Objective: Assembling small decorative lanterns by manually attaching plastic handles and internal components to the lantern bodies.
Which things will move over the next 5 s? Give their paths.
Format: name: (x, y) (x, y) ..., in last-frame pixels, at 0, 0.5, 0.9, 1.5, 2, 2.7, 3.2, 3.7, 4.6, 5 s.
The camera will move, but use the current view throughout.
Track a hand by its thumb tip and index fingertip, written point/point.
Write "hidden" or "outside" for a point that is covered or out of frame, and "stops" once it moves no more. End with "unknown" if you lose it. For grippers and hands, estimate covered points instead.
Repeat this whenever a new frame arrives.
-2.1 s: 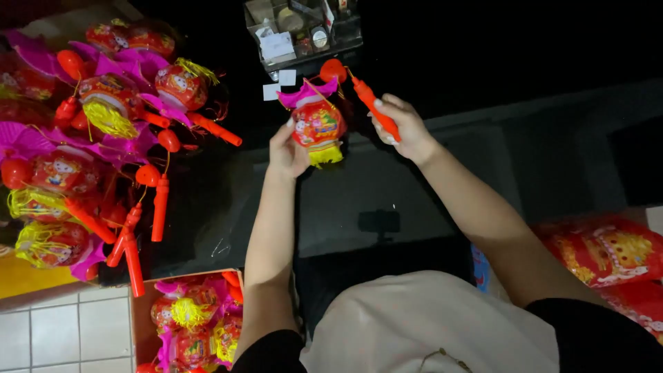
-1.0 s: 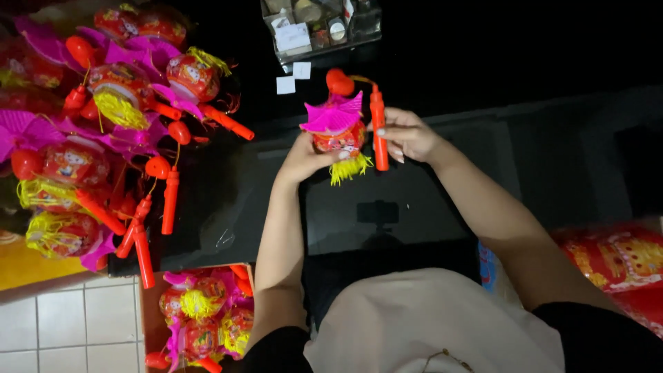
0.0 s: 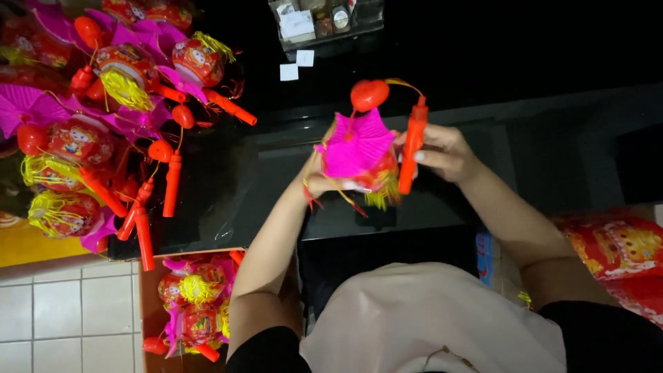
red lantern with pink roof and yellow tassel: (363, 161) (378, 155) (354, 152) (358, 149) (305, 127) (292, 126) stops
red plastic handle tube: (411, 151) (415, 135) (402, 144) (408, 139) (388, 98) (395, 103) (383, 96) stops
left hand: (385, 196)/(381, 134) (350, 161)/(365, 139) (337, 132)/(368, 143) (373, 185)/(359, 140) (322, 142)/(291, 116) (381, 87)/(387, 72) (364, 89)/(375, 76) (356, 85)/(368, 78) stops
right hand: (416, 160)/(400, 144) (410, 134)/(394, 131) (406, 130)/(388, 137) (403, 162)/(404, 136) (398, 100)/(392, 89) (392, 114)/(389, 94) (405, 93)/(397, 91) (393, 103)/(393, 93) (394, 107)/(402, 101) (395, 109)/(398, 107)

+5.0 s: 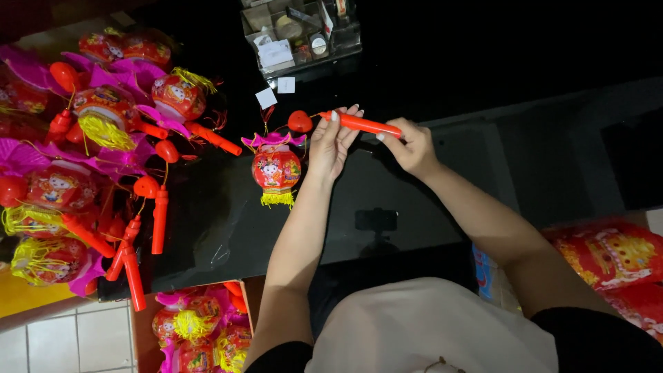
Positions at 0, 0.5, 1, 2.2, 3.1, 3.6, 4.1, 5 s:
red plastic handle tube: (369, 126) (369, 127) (367, 127) (377, 145) (369, 142) (372, 100) (384, 108) (358, 140)
blue and white battery: hidden hidden hidden (323, 158) (326, 149) (342, 118) (295, 124) (295, 124)
blue and white battery: hidden hidden hidden (333, 168) (344, 146) (356, 114) (331, 114) (331, 114)
left hand: (336, 113)/(346, 107) (337, 112)/(347, 109) (337, 112)/(347, 107) (350, 119)/(373, 126) (342, 121)/(357, 117) (337, 116)/(344, 110) (343, 118)/(346, 116) (331, 118)/(334, 114)
right hand: (378, 134)/(381, 133) (378, 133)/(383, 139) (379, 132)/(381, 132) (389, 137)/(386, 123) (355, 152)/(358, 128) (364, 112)/(366, 96) (374, 98)/(378, 95) (364, 147)/(365, 149)

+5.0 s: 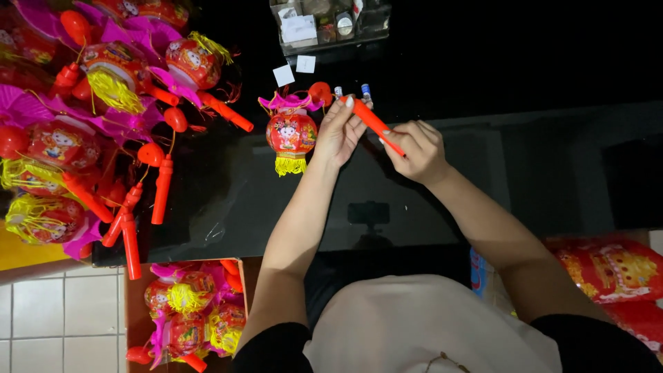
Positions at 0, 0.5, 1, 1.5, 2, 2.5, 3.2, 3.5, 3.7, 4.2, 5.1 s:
right hand: (385, 134)/(387, 136) (389, 131)/(392, 124) (382, 134)/(390, 127) (385, 132)/(391, 121) (382, 136)/(392, 129) (387, 129)/(390, 127) (384, 133)/(396, 123) (390, 128)/(392, 135) (384, 134)/(392, 126) (381, 139)/(390, 118) (388, 130)/(390, 136)

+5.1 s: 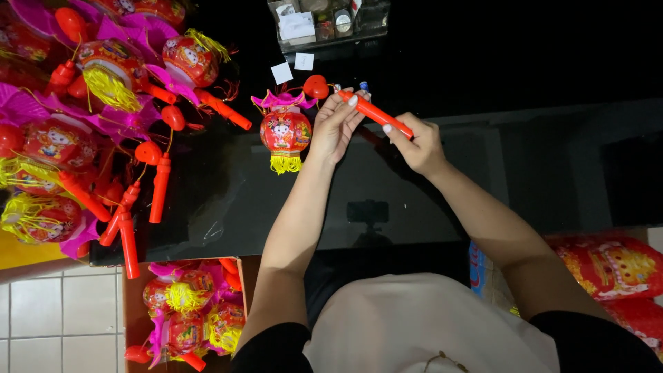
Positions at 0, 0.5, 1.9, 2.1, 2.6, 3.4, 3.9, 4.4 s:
red lantern with pink roof and yellow tassel: (285, 132) (285, 132) (300, 136) (334, 140) (336, 209) (176, 312) (219, 312) (219, 312)
red plastic handle tube: (382, 118) (382, 116) (405, 123) (407, 142) (379, 149) (196, 280) hidden hidden
left hand: (355, 99)/(352, 90) (357, 100)/(353, 90) (370, 181)/(368, 151) (344, 192)/(288, 135) (321, 217)/(328, 191) (163, 319)/(128, 347) (194, 264)/(132, 305) unknown
right hand: (386, 128)/(389, 133) (388, 126)/(389, 116) (406, 129)/(401, 119) (412, 153)/(397, 139) (387, 157)/(368, 148) (206, 284)/(186, 272) (237, 291)/(224, 285) (352, 137)/(348, 125)

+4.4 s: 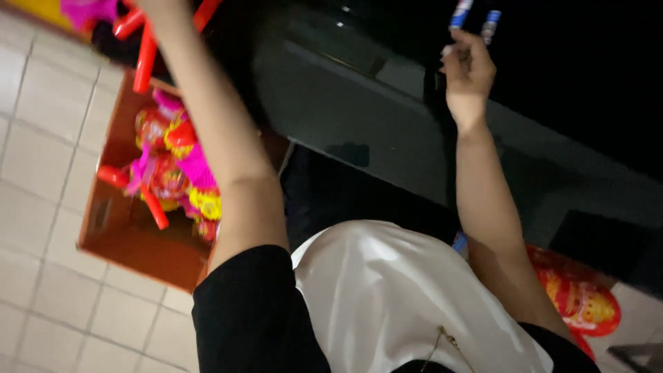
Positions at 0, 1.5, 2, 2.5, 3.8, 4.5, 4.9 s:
red lantern with pink roof and handle: hidden hidden outside (460, 43) (447, 46) (453, 65) (450, 64)
right hand: (444, 51)/(448, 35) (442, 47)/(444, 31) (455, 41)/(460, 20) (457, 175)/(504, 118) (591, 50)/(571, 40) (485, 93)/(478, 81) (488, 89)/(481, 80)

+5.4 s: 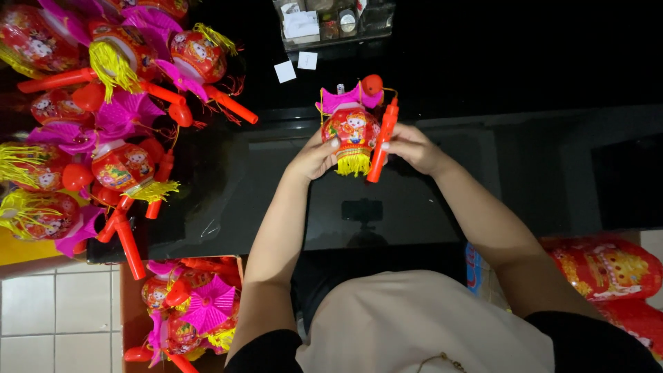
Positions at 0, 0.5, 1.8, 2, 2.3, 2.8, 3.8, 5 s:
red lantern with pink roof and handle: (351, 131) (360, 142) (366, 179) (371, 160) (380, 153) (359, 158) (304, 166) (276, 152)
left hand: (343, 140)/(351, 117) (362, 155)/(349, 118) (363, 201)/(380, 157) (346, 176)/(373, 135) (349, 171)/(362, 135) (345, 157)/(363, 135) (316, 169)/(289, 147) (374, 116)/(379, 101)
right hand: (383, 147)/(376, 144) (394, 152)/(388, 148) (428, 160)/(406, 147) (425, 138)/(402, 133) (426, 132)/(402, 123) (419, 139)/(396, 136) (401, 131)/(382, 134) (390, 131)/(389, 115)

